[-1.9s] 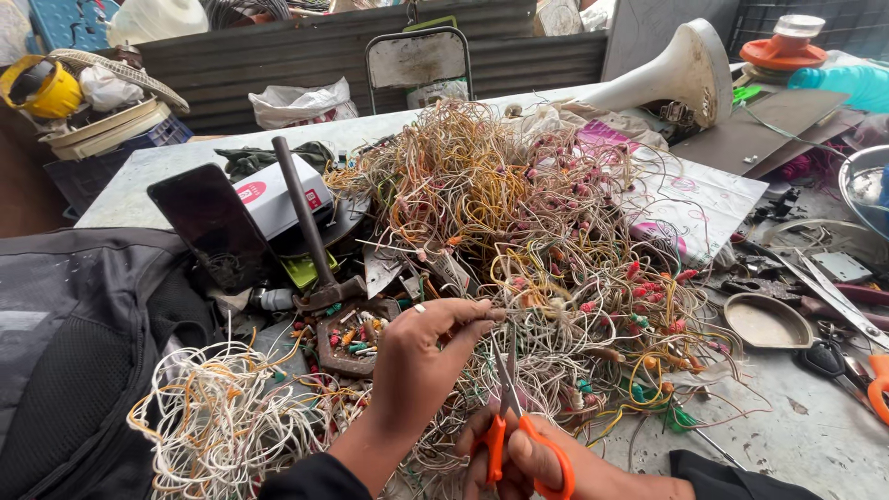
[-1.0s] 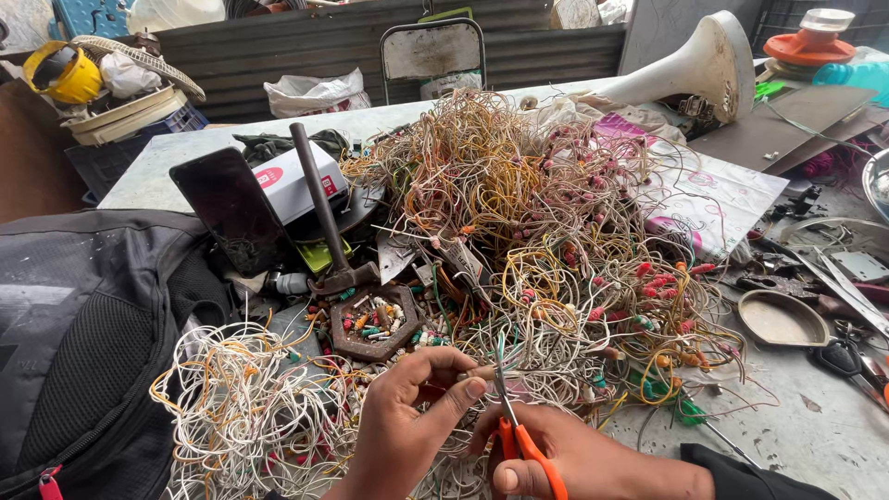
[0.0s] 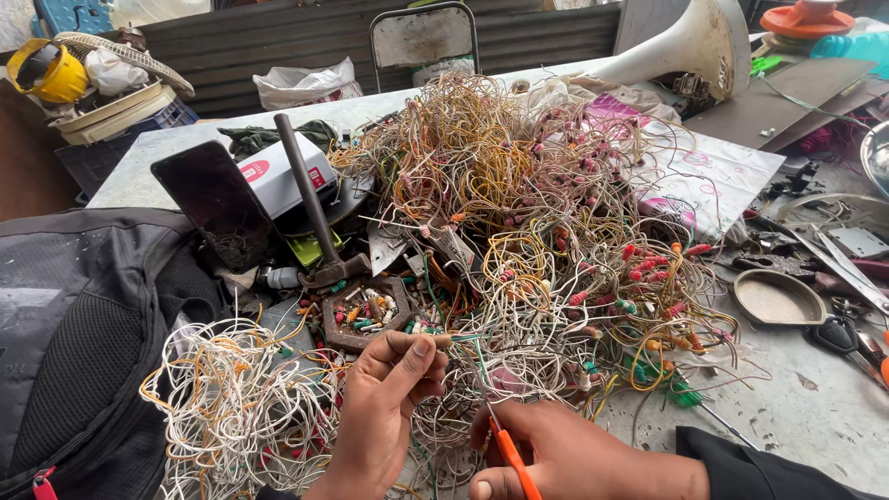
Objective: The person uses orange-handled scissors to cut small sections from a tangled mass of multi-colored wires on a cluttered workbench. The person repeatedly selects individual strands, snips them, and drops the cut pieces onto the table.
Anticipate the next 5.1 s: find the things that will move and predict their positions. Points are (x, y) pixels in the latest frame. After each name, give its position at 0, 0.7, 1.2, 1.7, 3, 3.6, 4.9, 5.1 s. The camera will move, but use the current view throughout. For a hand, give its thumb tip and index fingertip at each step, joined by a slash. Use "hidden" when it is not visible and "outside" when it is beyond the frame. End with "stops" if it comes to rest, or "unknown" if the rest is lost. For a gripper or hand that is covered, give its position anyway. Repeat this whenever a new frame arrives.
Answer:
tangle of grey and multi-colored wires: (521, 340) (521, 340) (521, 340) (521, 340) (521, 340) (521, 340) (545, 343) (545, 343)
green wire with tan bulb: (443, 340) (440, 340) (451, 346) (474, 369) (443, 342) (477, 366) (524, 386) (507, 383)
left hand: (419, 344)/(430, 346) (416, 344)/(426, 346) (428, 350)/(435, 353) (466, 387)/(459, 381) (423, 344)/(431, 334) (458, 370)/(466, 362) (514, 394)/(525, 372) (494, 387)/(500, 380)
right hand: (479, 486)/(483, 444) (480, 489)/(488, 438) (476, 488)/(484, 427) (486, 490)/(499, 427) (496, 495)/(500, 472) (490, 494)/(503, 455) outside outside

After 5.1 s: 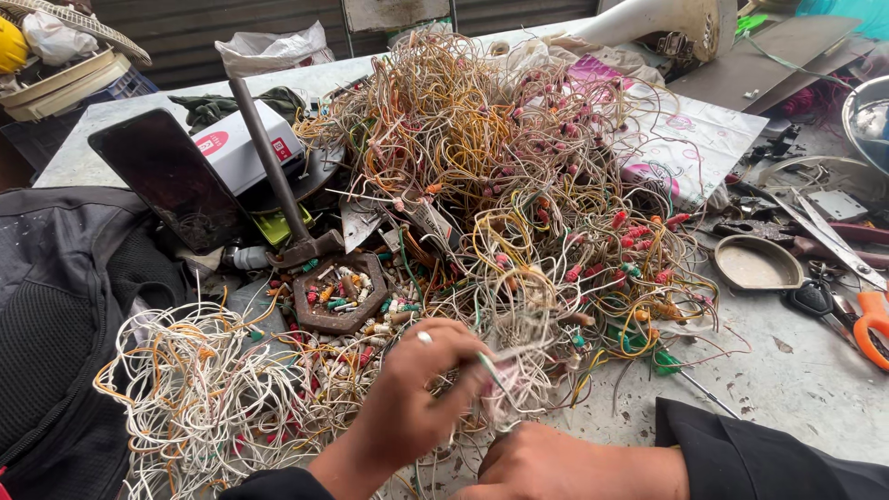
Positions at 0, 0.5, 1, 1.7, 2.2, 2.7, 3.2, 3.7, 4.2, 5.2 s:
orange-handled scissors: hidden outside (595, 242) (607, 282) (613, 290) (604, 322) (596, 328) (577, 346) (584, 347) (602, 327)
tangle of grey and multi-colored wires: (525, 322) (521, 330) (498, 327) (472, 315) (484, 306) (443, 328) stops
pink crumpled scrap: (506, 382) (506, 382) (506, 382) (506, 382) (506, 382) (459, 332) (474, 358) (473, 351) hidden hidden
wire with white bulb: hidden hidden hidden hidden hidden (464, 314) (496, 329) (508, 349) (515, 345) (529, 336)
left hand: (473, 368)/(479, 361) (458, 372)/(470, 312) (374, 323)/(385, 289) (524, 412)/(546, 371) (552, 397)/(569, 371) (456, 316)/(460, 305) (457, 334)/(463, 329) (464, 335)/(467, 331) (516, 430)/(531, 400) (493, 368)/(509, 360)
right hand: outside/(484, 499) outside/(462, 498) (569, 238)/(547, 240) (606, 308)/(551, 276) (612, 326)/(553, 284) (540, 362)/(536, 304) (530, 338)/(534, 308) (517, 372)/(520, 340) (530, 389)/(527, 346) (545, 346)/(539, 323)

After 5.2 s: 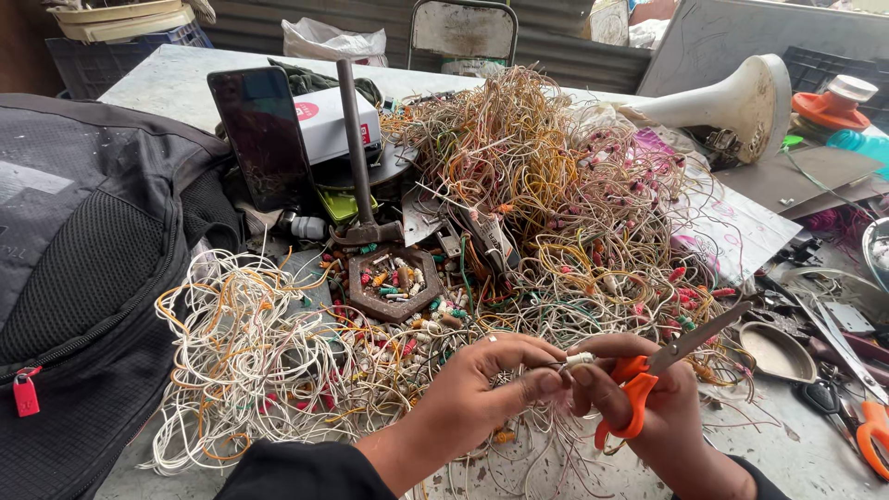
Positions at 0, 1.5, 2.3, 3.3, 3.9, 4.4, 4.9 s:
orange-handled scissors: (645, 368) (561, 382) (622, 368) (624, 380) (544, 415) outside outside
pink crumpled scrap: hidden (535, 372) (546, 378) (499, 382) outside outside outside
wire with white bulb: (578, 360) (537, 341) hidden hidden hidden hidden hidden
left hand: (550, 380)/(560, 377) (525, 345)/(526, 341) (520, 382)/(511, 364) (501, 384)/(512, 382) outside outside outside
right hand: (586, 374)/(580, 352) (524, 420)/(557, 406) (575, 375)/(568, 366) (578, 386)/(573, 341) (507, 415)/(514, 386) outside outside

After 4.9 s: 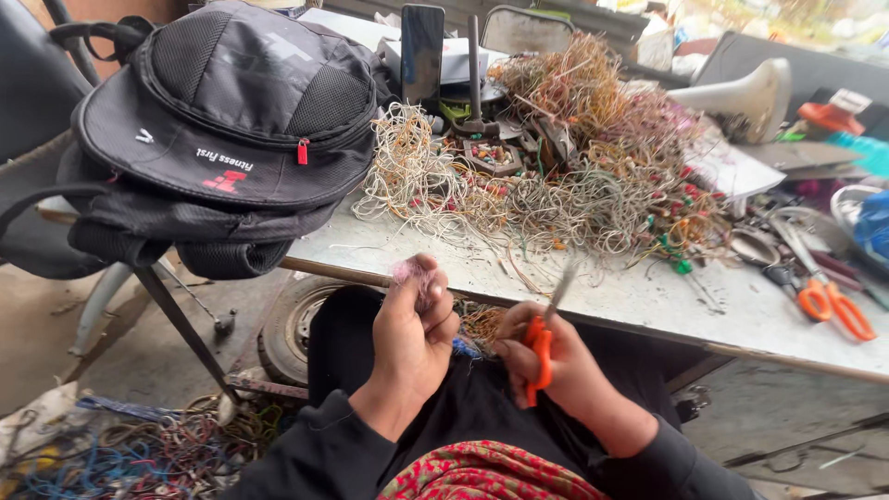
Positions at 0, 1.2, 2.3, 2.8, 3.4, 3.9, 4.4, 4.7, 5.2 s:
orange-handled scissors: (543, 331) (725, 367) (535, 359) (509, 333) (535, 264) (682, 127) (644, 154) (582, 189) (580, 195)
yellow wire with orange bulb: hidden hidden hidden hidden hidden hidden (594, 131) (551, 170) (561, 184)
left hand: (420, 275)/(427, 267) (284, 319)/(285, 312) (509, 379)/(507, 317) (533, 307)/(554, 280) (531, 271)/(544, 251) (628, 150)/(629, 129) (585, 135)/(587, 125) (546, 167)/(555, 156) (558, 185)/(561, 179)
right hand: (498, 349)/(501, 336) (690, 366)/(691, 332) (521, 376)/(533, 332) (521, 324)/(504, 309) (546, 293)/(548, 267) (653, 152)/(661, 124) (633, 167)/(625, 152) (571, 208)/(571, 182) (567, 212)/(565, 190)

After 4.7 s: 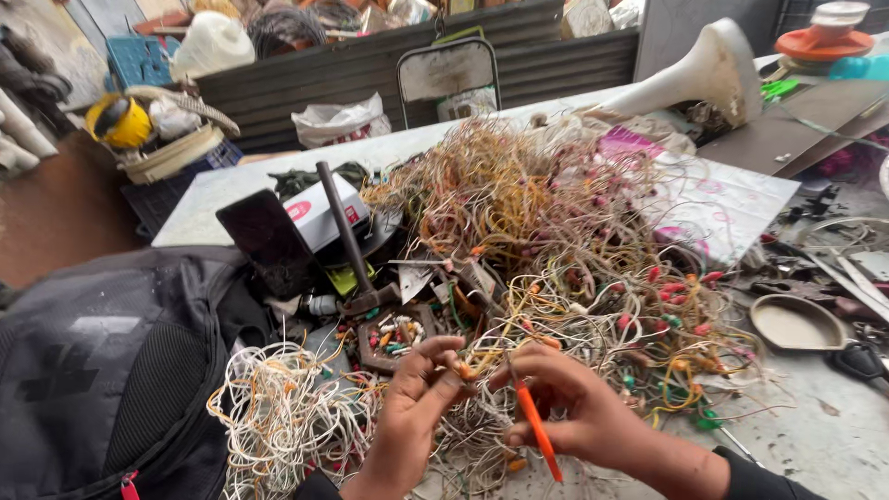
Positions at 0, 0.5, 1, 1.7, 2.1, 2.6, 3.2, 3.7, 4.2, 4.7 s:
orange-handled scissors: (522, 389) (525, 394) (524, 388) (524, 401) (493, 457) (508, 435) (513, 439) (581, 326) (580, 306) (562, 308)
yellow wire with orange bulb: (467, 371) (490, 388) (500, 384) (487, 390) (439, 357) (477, 383) (463, 388) hidden hidden hidden
left hand: (457, 371)/(466, 343) (483, 399)/(486, 383) (485, 401)/(494, 379) (477, 411)/(473, 393) (436, 367)/(436, 356) (473, 397)/(466, 387) (466, 395)/(458, 391) (470, 397)/(472, 372) (502, 428)/(511, 408) (510, 434)/(520, 412)
right hand: (515, 437)/(502, 380) (512, 440)/(500, 387) (515, 429)/(504, 381) (518, 446)/(503, 392) outside/(480, 473) (515, 481)/(492, 442) (502, 488)/(504, 451) (556, 350)/(563, 318) (574, 323)/(577, 295) (552, 324)/(561, 297)

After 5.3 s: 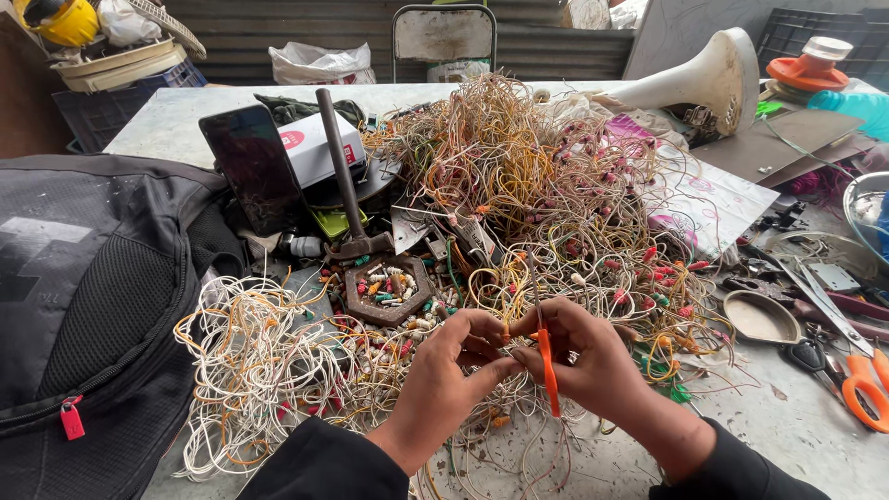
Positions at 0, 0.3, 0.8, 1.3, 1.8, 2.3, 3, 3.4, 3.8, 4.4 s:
orange-handled scissors: (543, 336) (544, 345) (542, 396) (502, 408) (505, 403) (519, 390) (569, 331) (557, 342) (512, 413) (513, 396)
yellow wire with orange bulb: (507, 337) (506, 348) (451, 303) (458, 308) (458, 311) (495, 342) (467, 316) hidden hidden hidden
yellow wire with orange bulb: hidden hidden hidden hidden hidden hidden (490, 378) (507, 369) (448, 310) (482, 327)
left hand: (516, 365)/(501, 331) (516, 367)/(502, 342) (444, 313)/(445, 300) (446, 322)/(449, 303) (450, 327)/(451, 308) (486, 354)/(489, 341) (459, 330)/(462, 318) (478, 378)/(497, 371) (455, 324)/(459, 310) (473, 340)/(476, 324)
right hand: (520, 357)/(524, 328) (525, 368)/(526, 334) (507, 451)/(518, 366) (503, 458)/(482, 409) (505, 454)/(482, 410) (514, 434)/(497, 394) (544, 348)/(543, 339) (537, 365)/(536, 339) (527, 464)/(495, 424) (533, 433)/(493, 414)

